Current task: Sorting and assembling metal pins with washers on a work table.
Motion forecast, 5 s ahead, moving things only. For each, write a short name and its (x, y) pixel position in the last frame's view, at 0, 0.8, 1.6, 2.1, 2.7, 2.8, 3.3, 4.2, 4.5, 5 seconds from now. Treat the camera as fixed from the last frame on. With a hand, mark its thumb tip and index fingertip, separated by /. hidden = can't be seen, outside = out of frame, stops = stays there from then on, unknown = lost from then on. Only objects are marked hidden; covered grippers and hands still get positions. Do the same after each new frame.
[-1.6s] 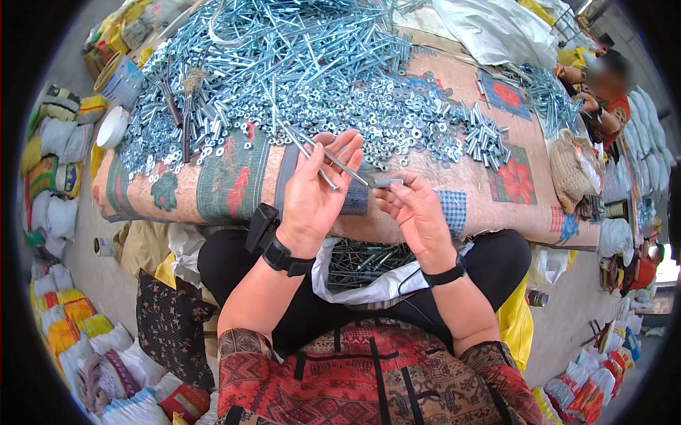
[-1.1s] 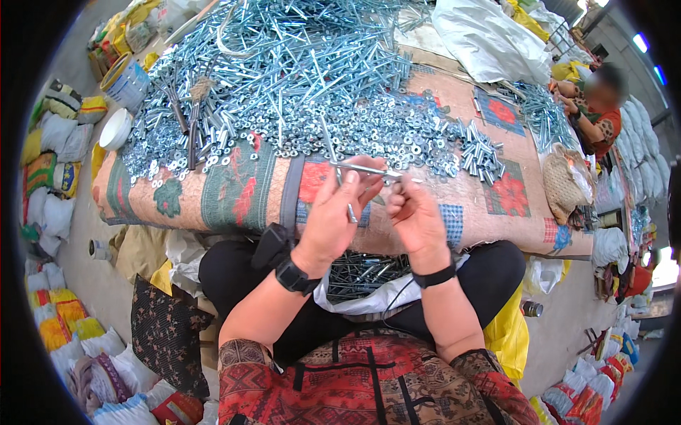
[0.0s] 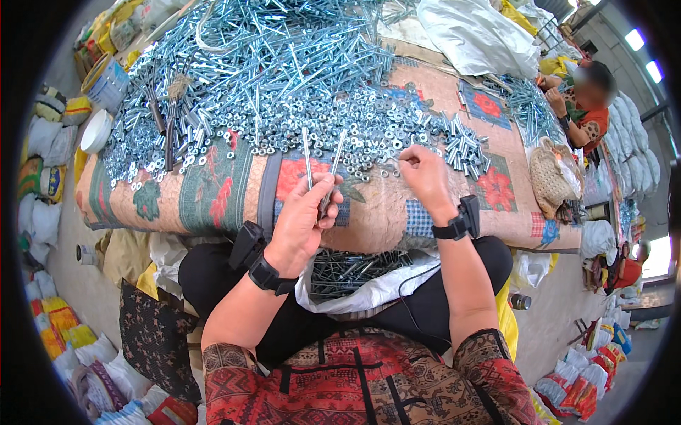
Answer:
long silver bolt: (334, 168) (335, 191) (373, 191) (335, 165) (380, 190) (384, 189) (387, 185) (394, 171) stops
long silver bolt: (309, 165) (320, 168) (348, 181) (304, 156) (350, 177) (351, 177) (355, 192) (342, 188) (345, 188) (353, 183)
short metal sleeve: (326, 202) hidden hidden hidden hidden hidden (368, 206) (376, 184) stops
left hand: (330, 177)/(336, 181) (340, 179)/(347, 184) (367, 200)/(371, 207) (334, 171)/(336, 173) (368, 204)/(367, 208) (368, 204)/(368, 209) (363, 192)/(377, 209) (366, 196)/(365, 201) stops
right hand: (405, 162)/(405, 160) (396, 177)/(397, 173) (402, 167)/(396, 158) (390, 164)/(390, 153) (408, 164)/(402, 164) (407, 168)/(401, 166) (388, 174)/(381, 184) (397, 167)/(395, 163) (398, 165)/(393, 162) (395, 169)/(389, 165)

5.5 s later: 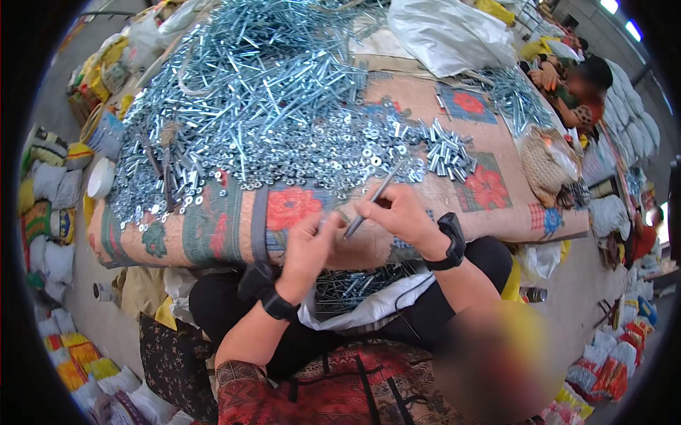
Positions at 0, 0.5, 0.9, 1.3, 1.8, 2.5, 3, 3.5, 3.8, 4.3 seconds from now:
long silver bolt: (328, 210) (338, 211) (369, 206) (369, 207) (323, 193) (326, 194) (362, 200) (364, 203) (363, 201) (309, 183)
short metal sleeve: hidden hidden (404, 162) (370, 206) (316, 223) hidden hidden hidden hidden hidden
left hand: (335, 217)/(341, 228) (333, 214)/(347, 214) (360, 227)/(372, 228) (353, 215)/(366, 217) (315, 203)/(323, 205) (321, 207)/(327, 206) (347, 222)/(349, 225) (348, 223)/(352, 226) (348, 221)/(352, 226) (305, 199)/(313, 202)
right hand: (361, 211)/(364, 212) (434, 168)/(443, 167) (409, 165)/(403, 152) (377, 199)/(374, 192) (403, 183)/(399, 178) (371, 193)/(374, 188) (388, 170)/(383, 161) (389, 174)/(383, 163) (384, 177)/(379, 163) (338, 193)/(331, 170)

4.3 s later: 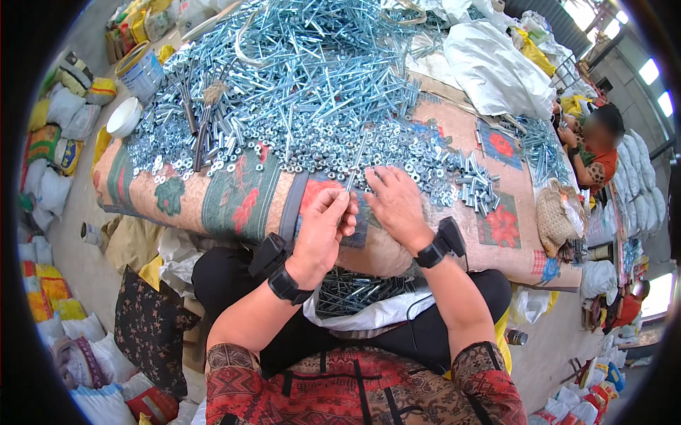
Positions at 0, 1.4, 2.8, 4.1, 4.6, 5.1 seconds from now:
long silver bolt: (352, 178) (404, 212) (412, 213) (414, 207) (411, 212) (410, 234)
short metal sleeve: hidden hidden (395, 222) (398, 222) (392, 228) (402, 259)
left hand: (344, 193)/(351, 197) (383, 228)/(385, 232) (385, 232)/(381, 236) (389, 239)/(382, 246) (384, 243)/(376, 244) (375, 224)/(371, 234)
right hand: (370, 195)/(371, 172) (430, 192)/(430, 185) (418, 210)/(417, 210) (415, 202)/(412, 205) (403, 223)/(402, 221) (396, 243)/(405, 244)

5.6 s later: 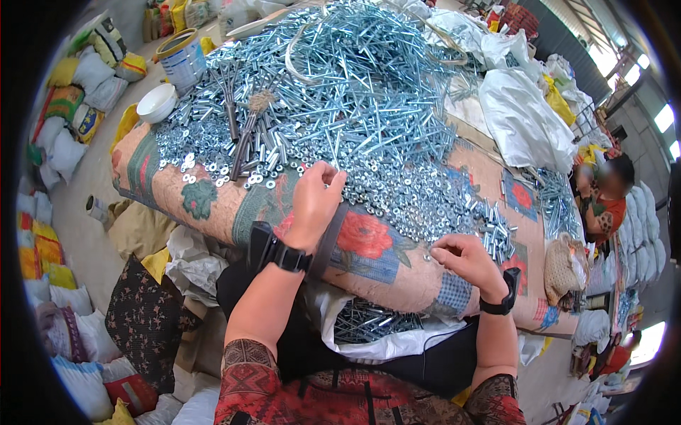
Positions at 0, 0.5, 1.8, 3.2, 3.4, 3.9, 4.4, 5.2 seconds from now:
bunch of long silver bolts: hidden hidden hidden (394, 104) (396, 59) (387, 137) (390, 171) (401, 185)
long silver bolt: hidden hidden (326, 149) (324, 147) (323, 145) (353, 144) (362, 178) hidden
left hand: (345, 175)/(338, 177) (332, 164)/(327, 167) (318, 158)/(319, 159) (312, 156)/(320, 155) (313, 154)/(321, 153) (344, 159)/(349, 147) (354, 168)/(353, 159) (378, 203)/(383, 189)
right hand: (436, 251)/(436, 252) (381, 141)/(377, 111) (390, 130)/(361, 116) (390, 113)/(387, 98) (386, 71)/(392, 68) (374, 107)/(384, 111) (384, 147)/(395, 142) (390, 169)/(400, 163)

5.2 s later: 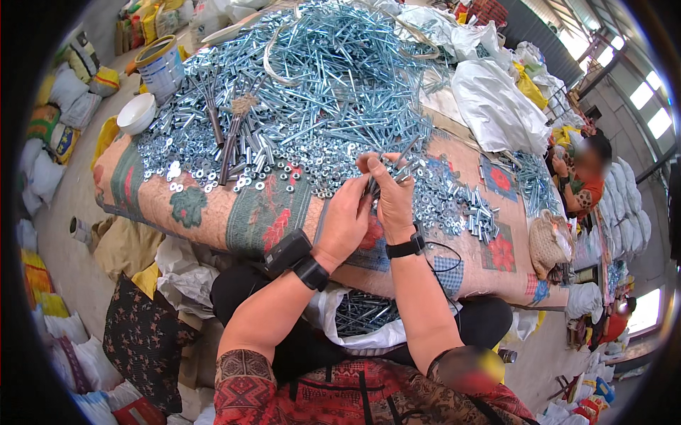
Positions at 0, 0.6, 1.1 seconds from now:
bunch of long silver bolts: (387, 177) (372, 177) (381, 182)
left hand: (367, 196)/(371, 182) (351, 122)/(348, 122) (321, 174)/(321, 181)
right hand: (376, 163)/(385, 156) (349, 173)/(355, 156) (384, 158)/(380, 155)

